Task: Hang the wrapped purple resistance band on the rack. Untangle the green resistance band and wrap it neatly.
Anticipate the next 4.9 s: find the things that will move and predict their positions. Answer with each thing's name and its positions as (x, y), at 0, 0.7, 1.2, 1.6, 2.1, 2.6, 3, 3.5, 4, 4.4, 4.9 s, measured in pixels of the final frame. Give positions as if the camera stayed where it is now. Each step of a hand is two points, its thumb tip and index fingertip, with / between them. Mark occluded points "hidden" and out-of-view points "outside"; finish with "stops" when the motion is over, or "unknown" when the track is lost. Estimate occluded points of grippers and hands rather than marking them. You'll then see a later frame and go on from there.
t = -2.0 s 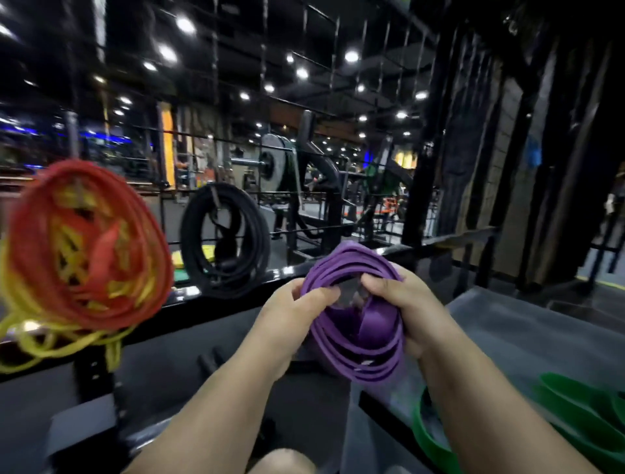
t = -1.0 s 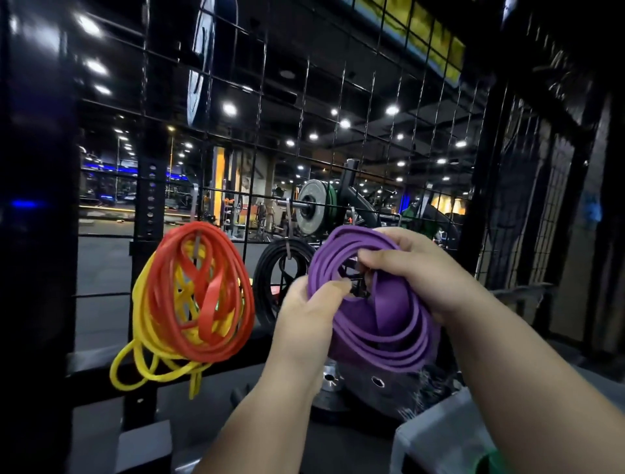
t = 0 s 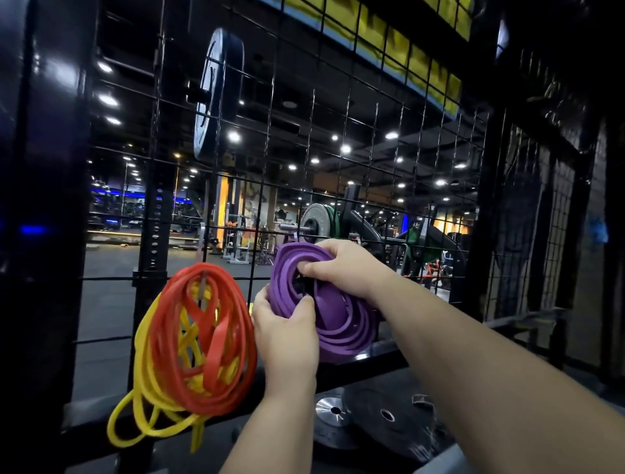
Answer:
purple resistance band: (324, 303) (323, 309) (322, 313) (317, 315) (321, 318) (321, 318) hidden hidden hidden hidden hidden
left hand: (313, 290)/(280, 277) (282, 278)/(274, 266) (320, 315)/(280, 293) (318, 338)/(288, 334) (319, 353)/(306, 367) (451, 407)/(433, 422) outside outside outside outside outside
right hand: (296, 265)/(300, 261) (302, 268)/(311, 257) (320, 271)/(323, 264) (349, 293)/(330, 300) (365, 320)/(352, 318) (488, 409)/(472, 414) outside outside outside outside outside

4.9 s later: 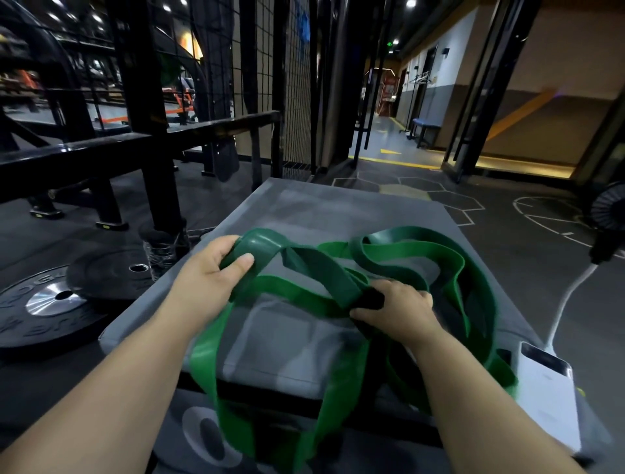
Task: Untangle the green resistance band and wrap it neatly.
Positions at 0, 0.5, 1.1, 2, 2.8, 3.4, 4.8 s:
wide dark green resistance band: (356, 279) (359, 275) (342, 272) (261, 254) (239, 251) (210, 232) (296, 280)
bright green resistance band: (356, 347) (356, 347) (356, 347) (356, 347) (335, 294) (395, 262) (401, 290)
left hand: (249, 255)/(257, 247) (305, 292)/(290, 295) (361, 310)/(362, 296) (230, 226)/(232, 232) (206, 227)/(206, 228) (201, 210)/(200, 209) (284, 269)/(309, 262)
right hand: (350, 306)/(365, 282) (353, 290)/(363, 288) (337, 261)/(353, 267) (330, 385)/(319, 297) (350, 284)/(357, 279) (434, 221)/(434, 214) (314, 236)/(306, 246)

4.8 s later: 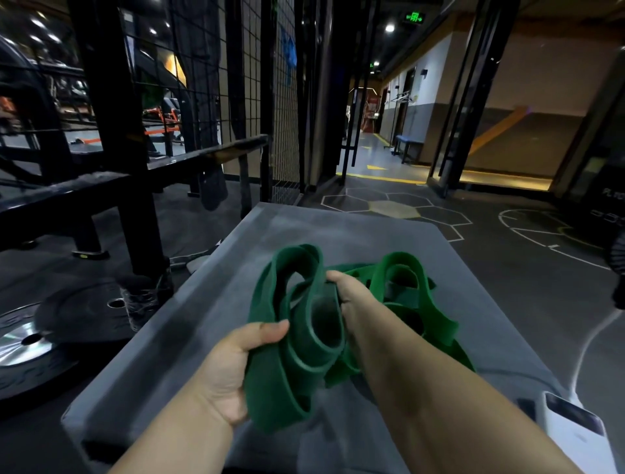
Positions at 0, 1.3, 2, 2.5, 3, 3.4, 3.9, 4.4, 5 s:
wide dark green resistance band: (295, 332) (306, 408) outside outside (402, 438) (421, 418) (358, 449) (376, 444) outside
left hand: (290, 361)/(315, 331) (327, 432)/(330, 407) (330, 424)/(329, 416) (343, 418)/(345, 399) outside/(337, 472) (341, 444)/(335, 395) (347, 448)/(331, 368) (311, 420)/(302, 386) (321, 370)/(332, 392)
right hand: (312, 278)/(304, 288) (351, 338)/(339, 358) outside/(353, 435) (433, 380)/(401, 385) (532, 296)/(491, 260) (513, 347)/(513, 252) (335, 434)/(342, 328) (372, 367)/(378, 380) outside

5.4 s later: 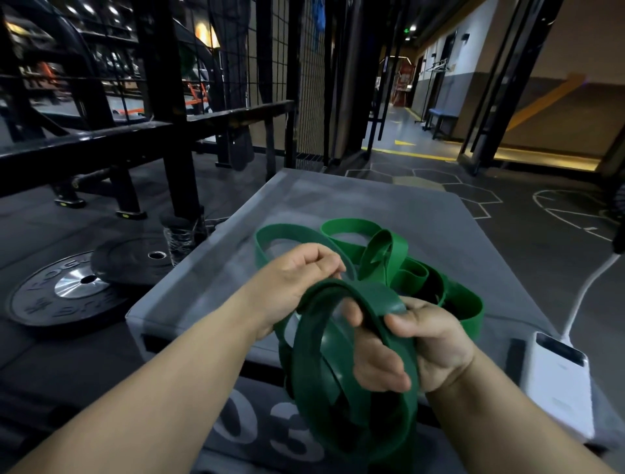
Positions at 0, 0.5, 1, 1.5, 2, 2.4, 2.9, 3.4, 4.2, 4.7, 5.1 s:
wide dark green resistance band: (347, 357) (402, 321) (439, 317) (448, 307) (454, 307) (463, 317) (479, 297) (436, 308) (379, 320) (389, 305) (411, 297)
left hand: (341, 255)/(347, 274) (374, 341)/(369, 285) (343, 300)/(337, 311) (325, 292)/(330, 299) (363, 303)/(358, 304) (388, 325)/(365, 316) (390, 294)/(371, 317) (385, 324)/(399, 316) (357, 291)/(371, 285) (363, 316)/(376, 299) (361, 298)/(373, 295)
right hand: (363, 317)/(329, 318) (440, 239)/(415, 236) (487, 263)/(439, 209) (523, 225)/(491, 206) (518, 203)/(495, 189) (512, 209)/(493, 198) (576, 192)/(538, 184) (455, 259)/(450, 206) (360, 297)/(352, 258) (368, 278)/(365, 276) (399, 242)/(394, 246)

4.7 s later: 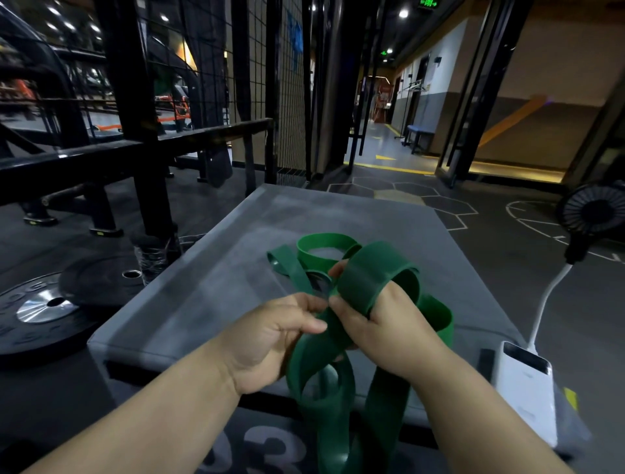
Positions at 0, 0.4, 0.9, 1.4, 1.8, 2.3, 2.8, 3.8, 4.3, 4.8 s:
wide dark green resistance band: (352, 323) (373, 313) (417, 290) (405, 285) (403, 292) (370, 282) (348, 257) (341, 342) (345, 350) (353, 373)
left hand: (325, 334)/(340, 316) (326, 315)/(340, 311) (297, 306)/(298, 299) (310, 313)/(286, 303) (307, 309)/(290, 303) (267, 244)/(280, 242) (245, 242)/(211, 278) (292, 252)/(285, 251) (243, 283)/(258, 297) (297, 352)/(303, 365)
right hand: (330, 296)/(329, 293) (357, 260)/(352, 264) (427, 230)/(432, 229) (405, 241)/(418, 241) (413, 249)/(423, 249) (354, 317)/(373, 288) (360, 299)/(367, 311) (361, 351)/(310, 335) unknown

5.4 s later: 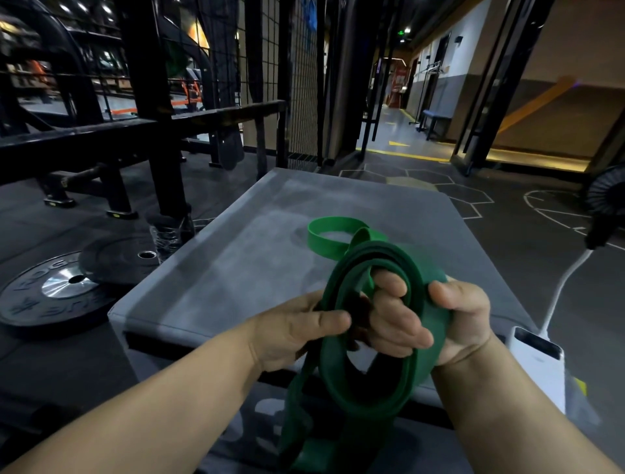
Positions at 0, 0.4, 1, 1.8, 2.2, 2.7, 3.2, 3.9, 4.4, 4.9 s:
wide dark green resistance band: (376, 337) (366, 317) (373, 295) (471, 272) (469, 267) (456, 274) (353, 306) (365, 294) (390, 278) (363, 303)
left hand: (357, 315)/(369, 307) (345, 273)/(376, 274) (338, 271)/(357, 303) (337, 339)/(348, 337) (343, 337)/(339, 320) (331, 323)/(330, 309) (339, 297)/(349, 279) (341, 354)/(353, 339) (268, 228)/(278, 226) (241, 228)/(257, 245)
right hand: (393, 274)/(362, 277) (381, 250)/(336, 262) (382, 248)/(349, 202) (500, 212)/(486, 167) (541, 223)/(527, 166) (516, 220)/(511, 184) (352, 258)/(325, 261) (410, 204)/(374, 259) (463, 213)/(424, 236) (383, 249)/(391, 285)

